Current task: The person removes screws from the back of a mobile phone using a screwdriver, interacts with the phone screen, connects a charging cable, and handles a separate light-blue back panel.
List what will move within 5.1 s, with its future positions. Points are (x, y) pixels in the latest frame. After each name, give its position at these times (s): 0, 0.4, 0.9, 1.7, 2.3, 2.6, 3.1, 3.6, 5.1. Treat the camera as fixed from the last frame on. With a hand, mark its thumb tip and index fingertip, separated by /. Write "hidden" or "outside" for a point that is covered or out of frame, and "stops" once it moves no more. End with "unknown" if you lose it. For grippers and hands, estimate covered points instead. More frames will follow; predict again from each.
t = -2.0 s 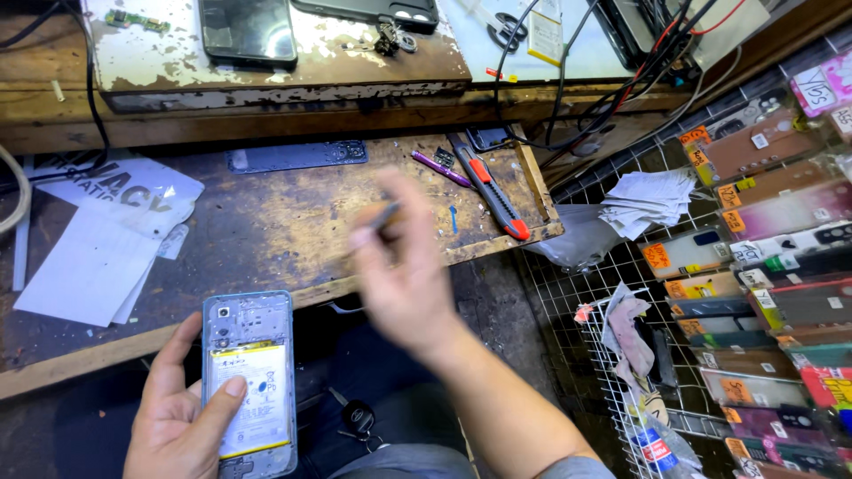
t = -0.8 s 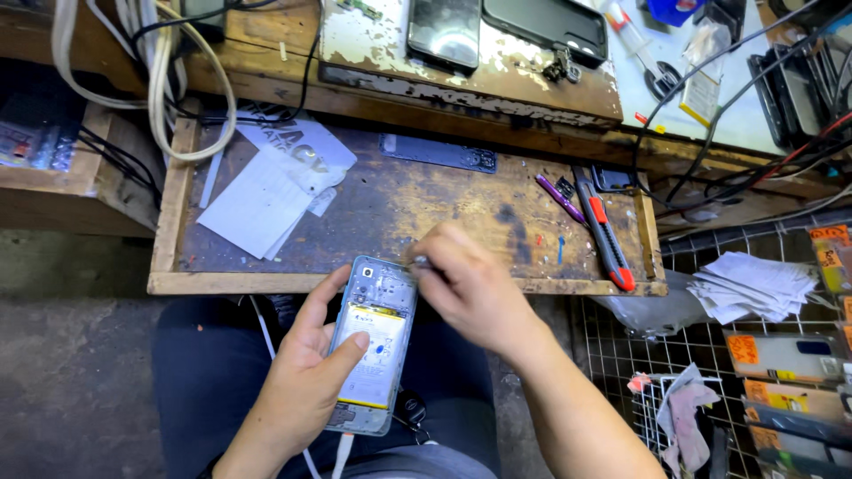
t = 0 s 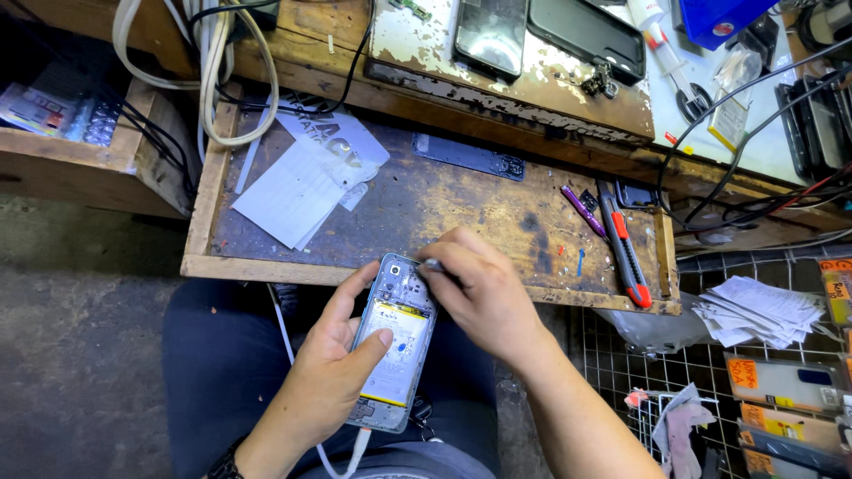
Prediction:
small silver screwdriver: (431, 266) (527, 269) (468, 272) (451, 254) hidden hidden hidden hidden (475, 280)
right hand: (426, 273)/(422, 258) (496, 258)/(496, 224) (465, 268)/(495, 239) (446, 273)/(463, 257) (421, 256)/(456, 250) (423, 266)/(445, 254) (428, 262)/(452, 248) (433, 274)/(438, 262) (455, 292)/(497, 263)

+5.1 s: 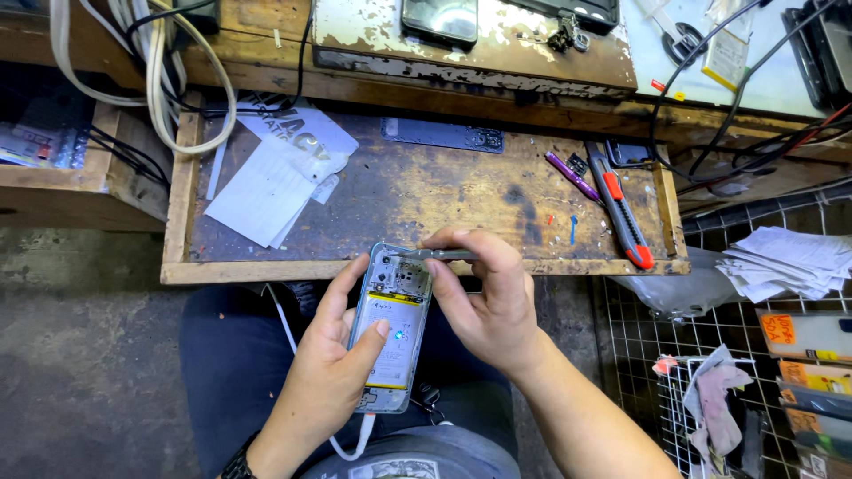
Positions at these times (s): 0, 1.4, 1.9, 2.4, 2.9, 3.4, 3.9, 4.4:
small silver screwdriver: (446, 254) hidden hidden hidden hidden (591, 171) hidden hidden
right hand: (430, 269)/(462, 233) (385, 243)/(394, 230) (382, 239)/(389, 227) (383, 241)/(409, 224) (383, 237)/(418, 223) (591, 147)/(591, 130) (577, 207)/(580, 199) (665, 213)/(668, 208)

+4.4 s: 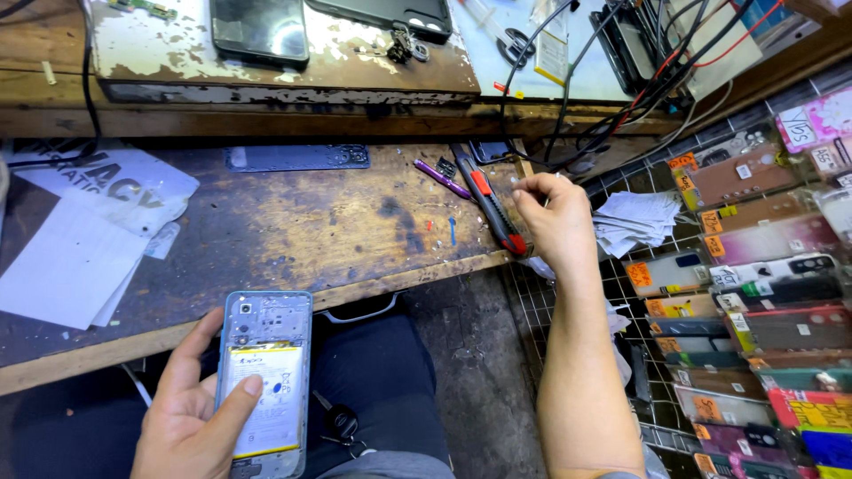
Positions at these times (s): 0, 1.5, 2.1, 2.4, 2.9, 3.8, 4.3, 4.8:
small silver screwdriver: hidden hidden hidden hidden hidden (265, 300) (266, 301) (298, 296)
left hand: (254, 385)/(222, 314) (257, 380)/(227, 310) (261, 377)/(235, 307) stops
right hand: (517, 197)/(519, 191) (425, 227)/(433, 226) (439, 217)/(444, 213) (442, 214)/(446, 208) (434, 217)/(435, 212) (257, 344)/(250, 329) (256, 340)/(246, 328) (319, 296)/(292, 247)

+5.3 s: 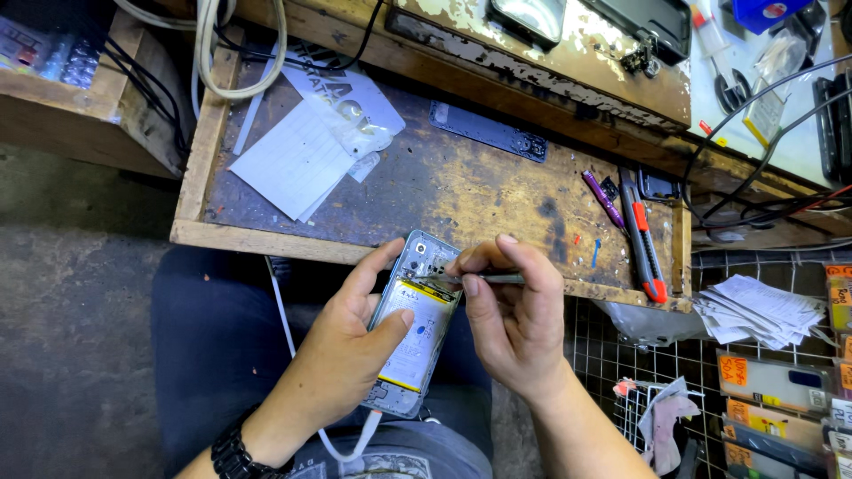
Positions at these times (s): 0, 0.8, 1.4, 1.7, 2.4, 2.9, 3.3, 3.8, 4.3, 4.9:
opened smartphone with exposed battery: (414, 326) (412, 326) (409, 326) (410, 326) (411, 324) (405, 320) (428, 337) (420, 340) (411, 316) (429, 230)
small silver screwdriver: (479, 279) hidden hidden hidden hidden (526, 238) (611, 250) stops
white charging cable: (366, 434) (365, 434) (362, 433) (363, 434) (361, 435) (362, 447) (382, 471) outside (367, 474) hidden
left hand: (412, 316)/(406, 246) (411, 317)/(406, 247) (410, 316)/(407, 246) (410, 315)/(405, 244) (409, 316)/(400, 241) (401, 319)/(383, 231) (425, 342)/(406, 260) (378, 360)/(457, 333) (368, 336)/(441, 314) (444, 299)/(381, 234)
right hand: (470, 286)/(504, 243) (441, 297)/(477, 296) (452, 297)/(470, 286) (431, 290)/(464, 282) (442, 290)/(464, 275) (541, 247)/(545, 239) (484, 293)/(479, 247) (483, 284)/(476, 241) (470, 261)/(461, 221) (477, 262)/(463, 206)

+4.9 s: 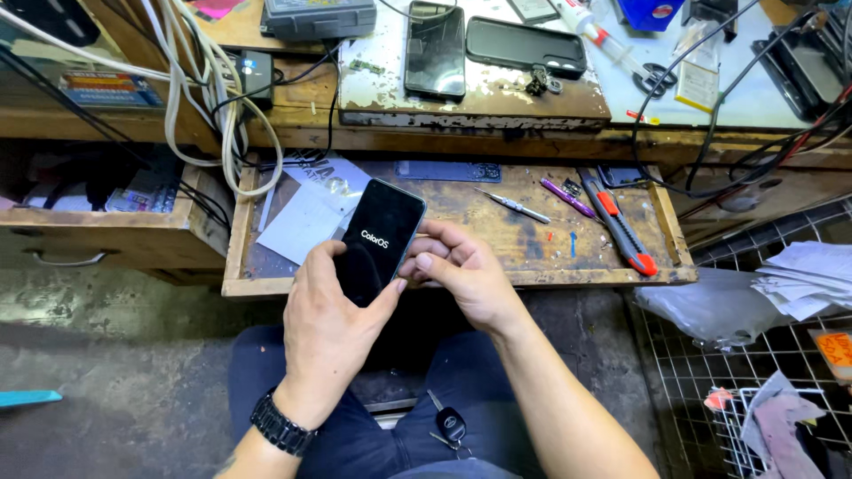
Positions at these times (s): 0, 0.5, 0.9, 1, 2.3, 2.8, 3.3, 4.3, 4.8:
opened smartphone with exposed battery: (378, 242) (380, 247) (366, 252) (345, 265) (385, 246) (382, 252) stops
light-blue phone back panel: (449, 170) (449, 170) (449, 170) (449, 170) (449, 170) (439, 192) (450, 177) (424, 291) (369, 356)
white charging cable: hidden hidden hidden (325, 384) hidden hidden hidden (278, 322) (278, 322)
left hand: (396, 283)/(340, 246) (396, 293)/(338, 232) (386, 300)/(329, 242) (358, 285)/(330, 236) (384, 304)/(355, 227) (371, 308)/(349, 229) (374, 298)/(342, 230) (360, 269)/(377, 273) (365, 329)/(292, 251)
right hand: (422, 258)/(409, 226) (404, 260)/(403, 232) (416, 260)/(407, 236) (433, 249)/(420, 230) (448, 213)/(448, 196) (461, 218)/(460, 208) (483, 164)/(480, 153) (473, 251)/(459, 247) (438, 365)/(428, 360)

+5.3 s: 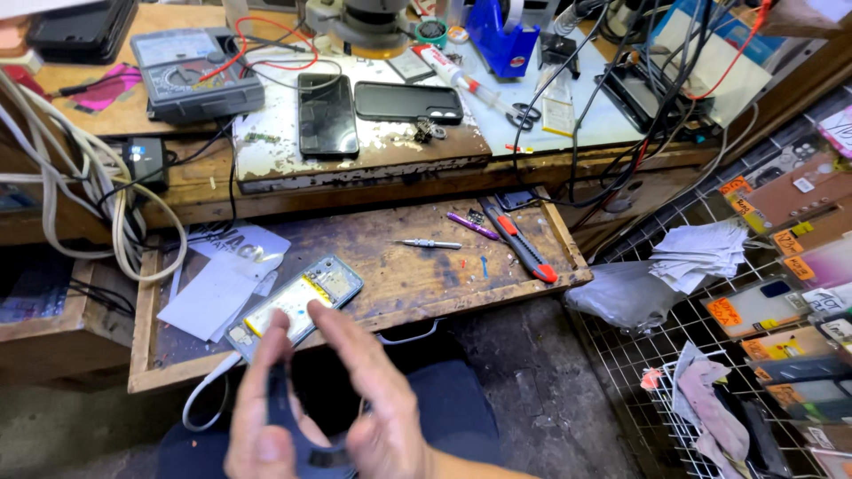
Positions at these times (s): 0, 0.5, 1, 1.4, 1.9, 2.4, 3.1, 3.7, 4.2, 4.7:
light-blue phone back panel: (304, 446) (302, 441) (322, 429) (323, 430) (310, 423) (312, 401) (314, 342) (340, 382) (326, 411) (305, 438)
left hand: (263, 423)/(281, 336) (234, 394)/(294, 329) (277, 397)/(326, 369) (279, 399)/(318, 374) (257, 375)/(301, 347) (231, 319)/(254, 295) (237, 360)/(242, 349) (351, 428)/(312, 349) (312, 477)/(330, 377) (254, 463)/(331, 387)
right hand: (377, 434)/(335, 322) (371, 454)/(321, 327) (379, 398)/(325, 284) (360, 404)/(299, 291) (341, 419)/(296, 294) (342, 387)/(328, 345) (386, 292)/(383, 289) (369, 342)/(368, 330) (368, 347)/(350, 340) (336, 374)/(335, 375)

